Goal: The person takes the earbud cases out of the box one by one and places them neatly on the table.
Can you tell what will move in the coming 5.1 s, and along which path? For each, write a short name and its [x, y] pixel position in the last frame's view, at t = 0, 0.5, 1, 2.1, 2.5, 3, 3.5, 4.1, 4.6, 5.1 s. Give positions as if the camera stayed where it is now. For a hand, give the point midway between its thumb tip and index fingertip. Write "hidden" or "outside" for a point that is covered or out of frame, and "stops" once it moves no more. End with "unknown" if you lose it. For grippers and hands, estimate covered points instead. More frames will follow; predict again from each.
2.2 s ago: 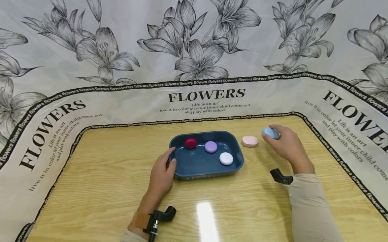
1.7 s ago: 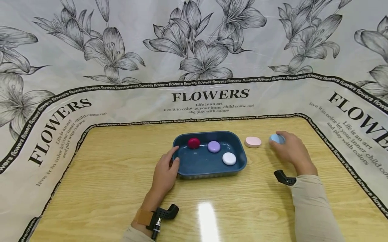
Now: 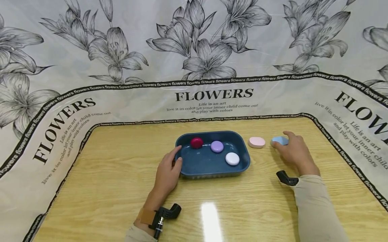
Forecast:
right hand: [284, 135] [282, 130] [273, 128] [245, 134] [239, 141] [235, 145] [233, 149] [232, 155] [233, 160] [234, 161]

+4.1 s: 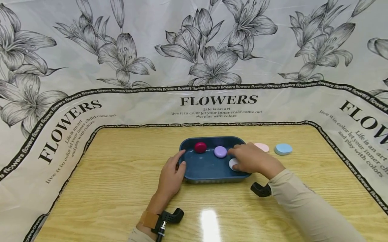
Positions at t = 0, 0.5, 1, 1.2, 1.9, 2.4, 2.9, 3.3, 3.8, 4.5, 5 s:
white round earbud case: [235, 164] [234, 164] [233, 164] [233, 164] [231, 162] [231, 158] [232, 155] [232, 153] [233, 151] [241, 148] [250, 147]
right hand: [236, 160] [237, 165] [238, 166] [238, 166] [234, 162] [232, 158] [232, 154] [233, 152] [234, 150] [243, 145] [253, 145]

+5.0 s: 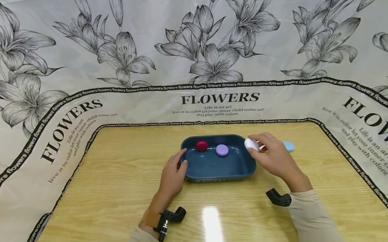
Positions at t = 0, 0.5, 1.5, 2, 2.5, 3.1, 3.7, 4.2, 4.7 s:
white round earbud case: [252, 145] [268, 147] [275, 154] [273, 159] [270, 162] stops
right hand: [254, 144] [269, 145] [275, 152] [271, 158] [269, 159] [270, 159] [268, 159] [269, 158] [268, 147]

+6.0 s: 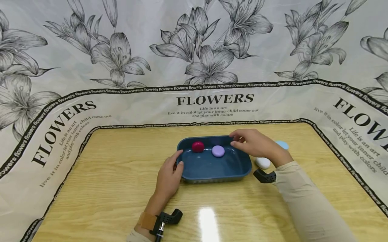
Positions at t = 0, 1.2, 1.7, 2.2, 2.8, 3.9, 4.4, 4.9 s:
purple round earbud case: [218, 151] [218, 151] [218, 151] [218, 152] [213, 154] stops
right hand: [236, 140] [225, 143] [222, 143] [219, 147] [215, 152] [217, 156] [215, 157] [214, 154]

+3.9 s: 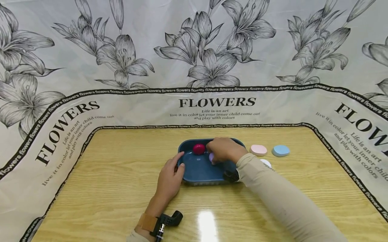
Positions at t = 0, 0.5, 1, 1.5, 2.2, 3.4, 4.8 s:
purple round earbud case: [212, 157] [212, 158] [212, 157] [214, 152] [218, 147] [228, 149] [258, 147]
right hand: [218, 158] [216, 159] [215, 156] [216, 152] [220, 145] [229, 147] [262, 145]

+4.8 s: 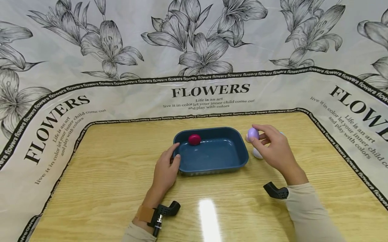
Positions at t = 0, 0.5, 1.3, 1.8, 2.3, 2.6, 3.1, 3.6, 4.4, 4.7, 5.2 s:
purple round earbud case: [253, 135] [274, 134] [282, 140] [282, 149] [281, 151] stops
right hand: [256, 133] [277, 131] [282, 138] [281, 146] [280, 147] [280, 147] [280, 143] [278, 140] [266, 139] [259, 140] [250, 138]

